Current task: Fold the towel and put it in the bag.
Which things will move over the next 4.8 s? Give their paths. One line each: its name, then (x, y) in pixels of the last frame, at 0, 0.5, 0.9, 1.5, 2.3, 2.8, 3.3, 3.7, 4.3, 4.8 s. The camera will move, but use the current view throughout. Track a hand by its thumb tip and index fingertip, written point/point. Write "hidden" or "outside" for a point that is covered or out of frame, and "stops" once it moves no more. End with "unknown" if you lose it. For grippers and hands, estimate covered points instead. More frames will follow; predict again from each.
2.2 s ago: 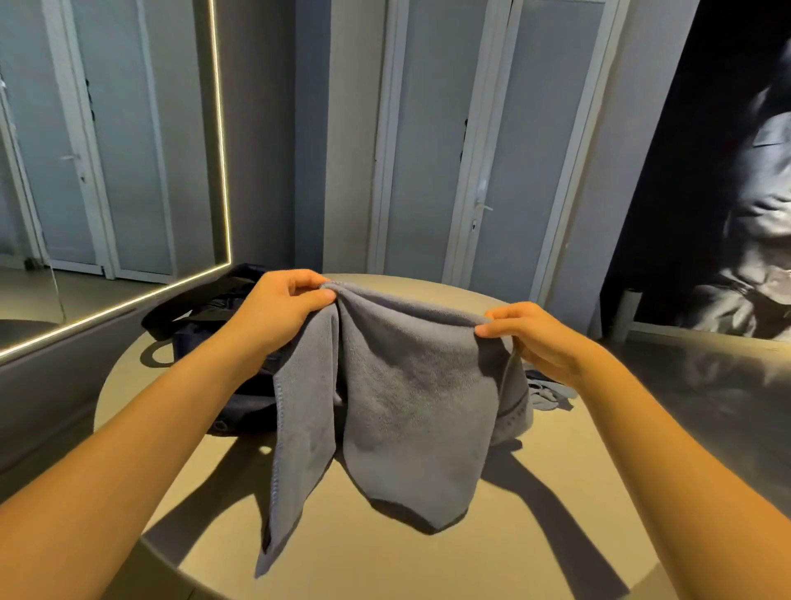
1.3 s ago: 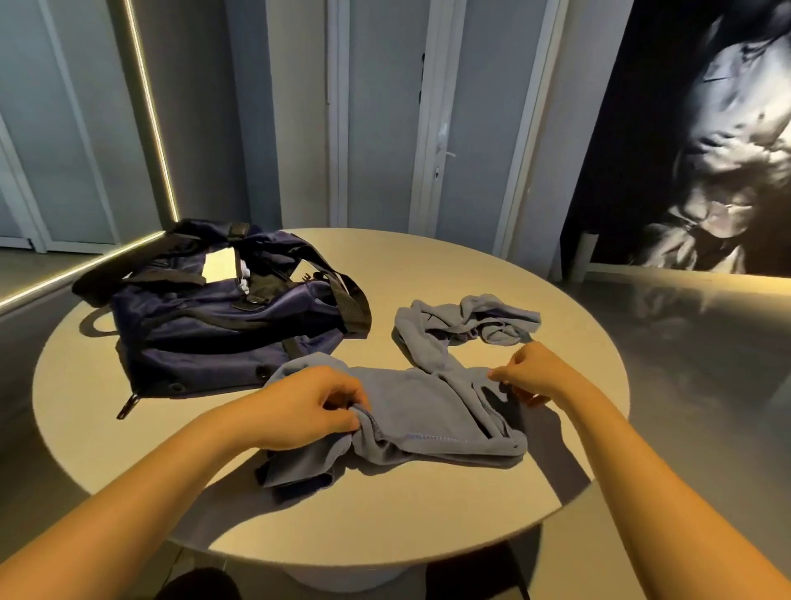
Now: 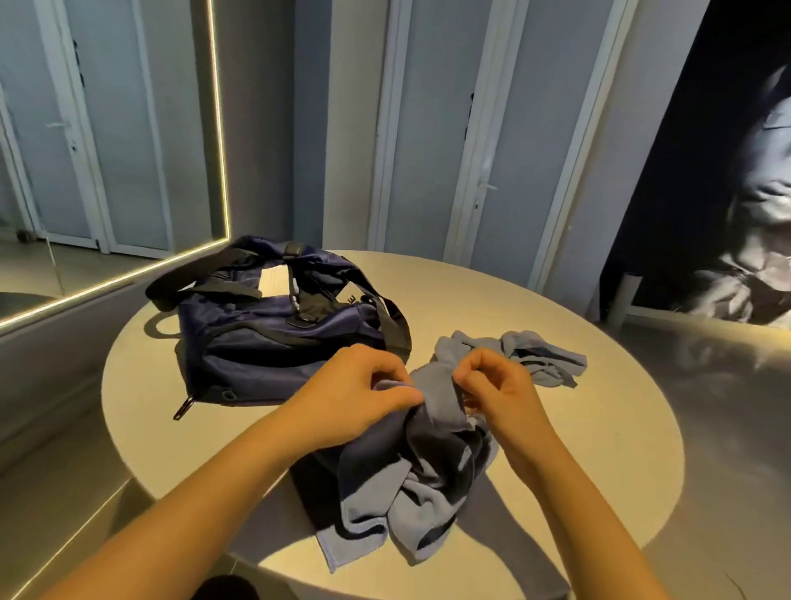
grey-blue yoga towel: (408, 464) (407, 476) (416, 476) (417, 476) (452, 464) (471, 487) (445, 478) (431, 486) (431, 482) (443, 467)
left hand: (420, 392)/(411, 401) (414, 401)/(432, 407) (454, 398)/(451, 397) (455, 388)/(452, 389) (363, 449)/(366, 453) (437, 431)/(450, 434) (419, 414)/(427, 410) (412, 421)/(420, 418) (407, 404)/(404, 399) (374, 383)/(373, 366)
right hand: (458, 372)/(459, 387) (450, 396)/(437, 399) (464, 390)/(455, 380) (468, 397)/(460, 384) (587, 431)/(575, 420) (486, 410)/(536, 436) (467, 431)/(462, 432) (459, 436)/(442, 434) (475, 433)/(469, 435) (545, 386)/(531, 400)

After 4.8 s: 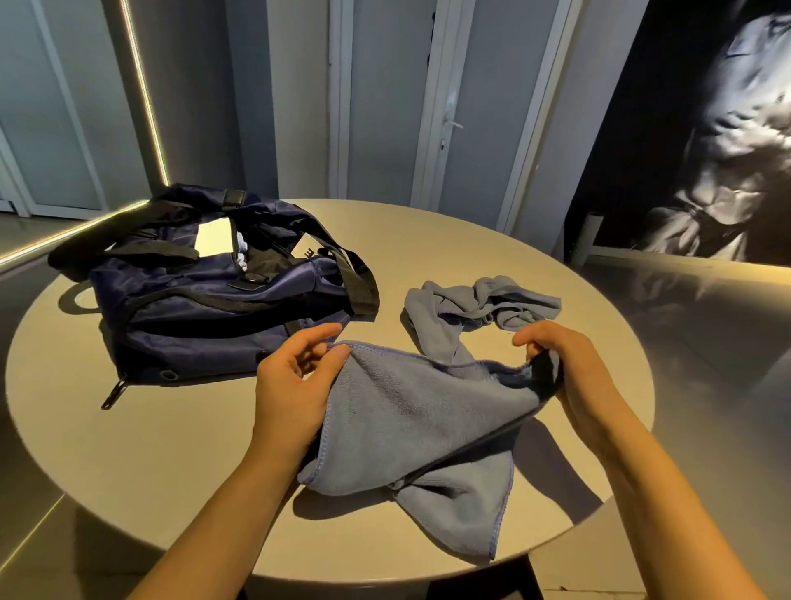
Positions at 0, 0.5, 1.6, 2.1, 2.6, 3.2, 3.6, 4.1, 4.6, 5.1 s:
grey-blue yoga towel: (423, 430) (425, 403) (470, 282) (421, 407) (428, 417) (421, 407) (417, 408) (419, 412) (417, 416) (409, 427)
left hand: (340, 346)/(338, 328) (318, 310)/(322, 301) outside (317, 283)/(311, 295) (343, 302)/(348, 298) (370, 469)/(319, 477) (335, 506)/(317, 488) (348, 494)/(327, 502) (350, 479)/(327, 485) (271, 485)/(272, 506)
right hand: (529, 336)/(514, 351) (556, 323)/(550, 315) (773, 6)/outside (523, 297)/(520, 305) (510, 316)/(504, 321) (447, 423)/(463, 424) (447, 423)/(462, 408) (448, 426)/(465, 414) (447, 424)/(466, 431) (447, 427)/(464, 426)

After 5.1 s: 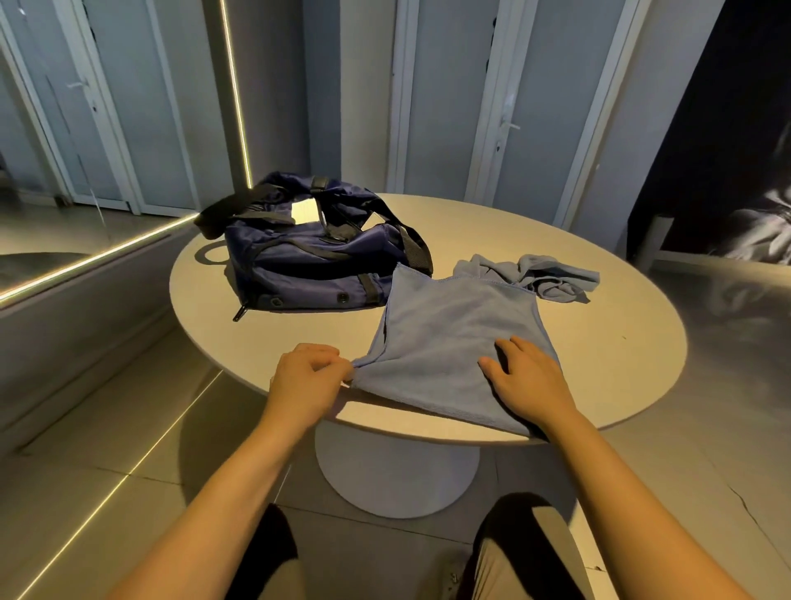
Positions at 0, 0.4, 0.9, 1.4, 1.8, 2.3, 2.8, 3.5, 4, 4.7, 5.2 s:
grey-blue yoga towel: (451, 346) (451, 350) (465, 356) (471, 364) (484, 366) (477, 375) (495, 371) (474, 359) (474, 351) (473, 347) (463, 351)
left hand: (351, 366)/(351, 379) (346, 358)/(337, 399) (347, 385)/(351, 404) (372, 366)/(373, 361) (444, 372)/(422, 335) (379, 445)/(391, 404) (369, 324)/(374, 338) (392, 309)/(392, 316) (390, 291)/(386, 299) (455, 334)/(431, 304) (417, 352)/(419, 341)
right hand: (483, 357)/(498, 362) (490, 364)/(502, 345) (575, 408)/(602, 434) (591, 431)/(585, 427) (621, 448)/(602, 443) (628, 448)/(605, 428) (676, 386)/(653, 380) (564, 334)/(574, 343) (563, 322)/(563, 336) (492, 342)/(505, 317) (497, 357)/(514, 326)

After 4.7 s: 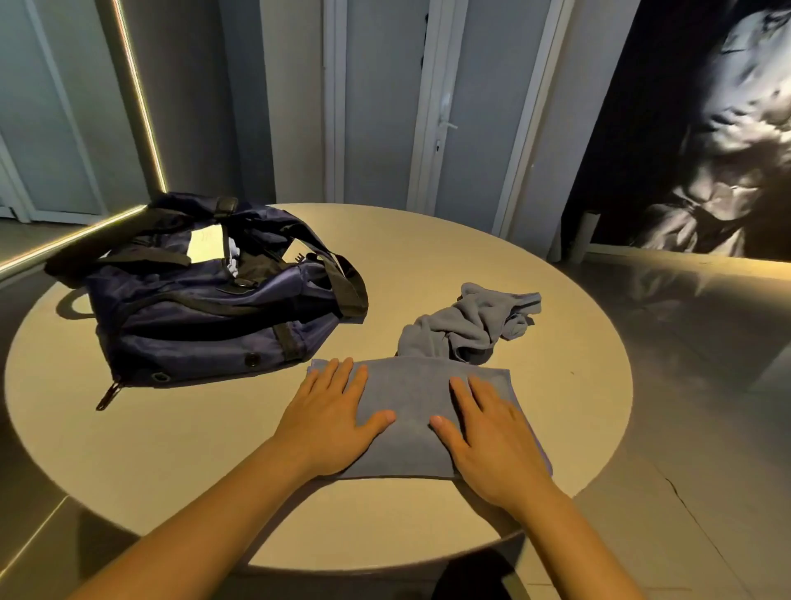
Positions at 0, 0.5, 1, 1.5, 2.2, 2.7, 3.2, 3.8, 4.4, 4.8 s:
grey-blue yoga towel: (414, 416) (402, 426) (399, 427) (402, 409) (357, 257) (330, 481) (341, 422) (342, 426) (339, 436) (328, 384)
left hand: (391, 410)/(364, 358) (343, 442)/(350, 415) (311, 465)/(322, 456) (338, 436)/(346, 417) (294, 116)/(299, 129) (243, 493)/(272, 475) (294, 356)/(282, 371) (295, 374)/(289, 378) (289, 393)/(287, 383) (273, 371)/(267, 358)
right hand: (436, 413)/(450, 373) (442, 429)/(460, 381) (414, 441)/(425, 408) (404, 405)/(395, 424) (436, 147)/(419, 158) (418, 486)/(410, 480) (399, 362)/(408, 377) (387, 381)/(414, 388) (376, 375)/(392, 373) (396, 377)/(392, 364)

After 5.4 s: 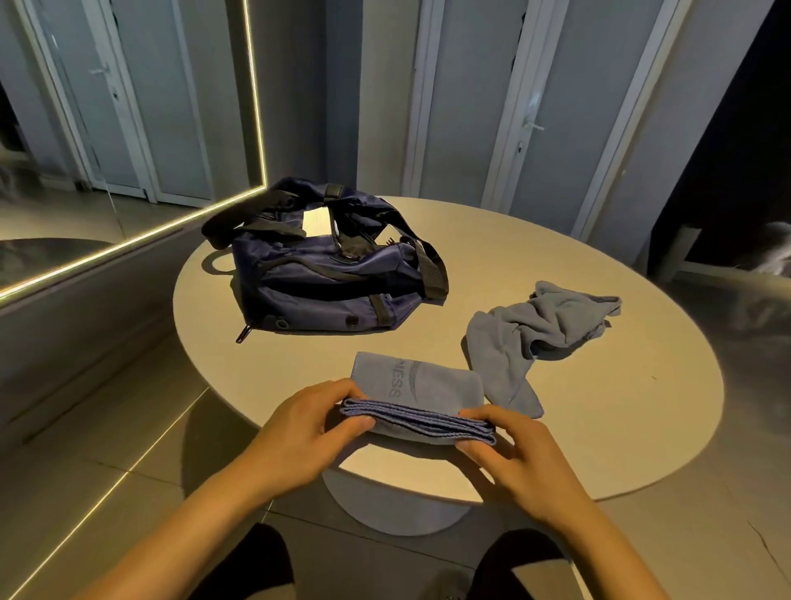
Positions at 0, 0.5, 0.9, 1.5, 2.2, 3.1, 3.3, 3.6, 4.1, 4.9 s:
grey-blue yoga towel: (417, 398) (420, 380) (417, 379) (428, 380) (422, 356) (392, 219) (383, 260) (390, 286) (373, 296) (377, 302)
navy duffel bag: (328, 262) (328, 262) (328, 262) (328, 262) (328, 262) (328, 262) (324, 266) (324, 279) (328, 316) (339, 318)
left hand: (373, 415)/(369, 414) (377, 346)/(369, 355) (377, 337)/(363, 351) (418, 395)/(421, 354) (401, 374)/(402, 348) (335, 228)/(322, 222) (335, 246)/(324, 240) (337, 266)/(328, 254) (329, 299)/(333, 276) (380, 294)/(379, 279)
right hand: (457, 436)/(454, 425) (465, 359)/(470, 384) (465, 359)/(475, 384) (462, 363)/(461, 360) (455, 329)/(461, 309) (402, 196)/(402, 218) (386, 244)/(405, 242) (393, 265)/(414, 268) (385, 276)/(401, 271) (412, 308)/(419, 320)

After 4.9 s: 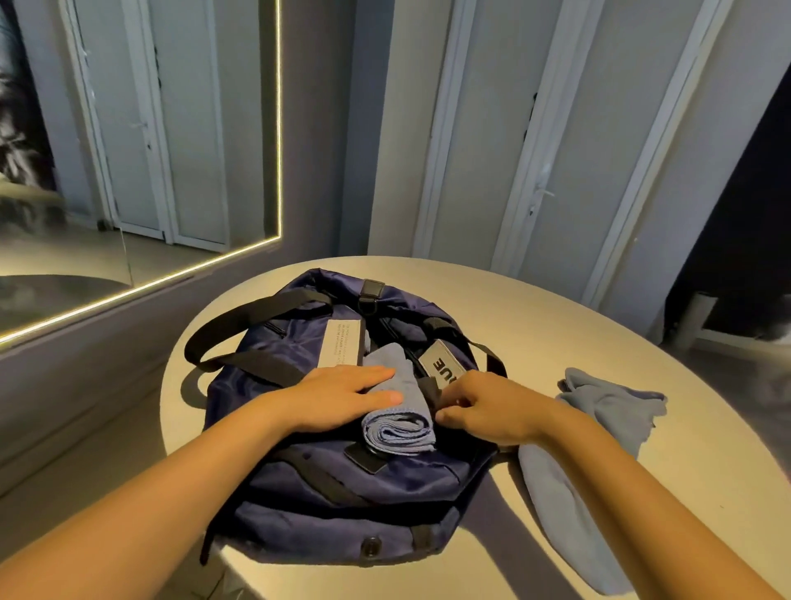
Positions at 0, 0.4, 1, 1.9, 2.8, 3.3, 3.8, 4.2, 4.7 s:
grey-blue yoga towel: (395, 402) (398, 400) (392, 392) (388, 353) stops
navy duffel bag: (352, 427) (355, 423) (352, 421) (345, 423) (355, 413) (349, 402) (359, 407) (357, 404) (368, 379)
left hand: (400, 395)/(398, 369) (401, 395)/(397, 369) (404, 402)/(396, 368) (327, 352)/(330, 354) (409, 420)/(404, 373) (340, 406)/(358, 371) (420, 387)/(374, 349) (406, 392)/(373, 353) (403, 377)/(371, 337)
right hand: (438, 414)/(444, 426) (476, 446)/(465, 451) (451, 454)/(450, 443) (454, 388)/(444, 376) (431, 321)/(448, 301) (470, 298)/(474, 315) (437, 326)/(479, 338) (490, 334)/(499, 343) (522, 359)/(542, 381)

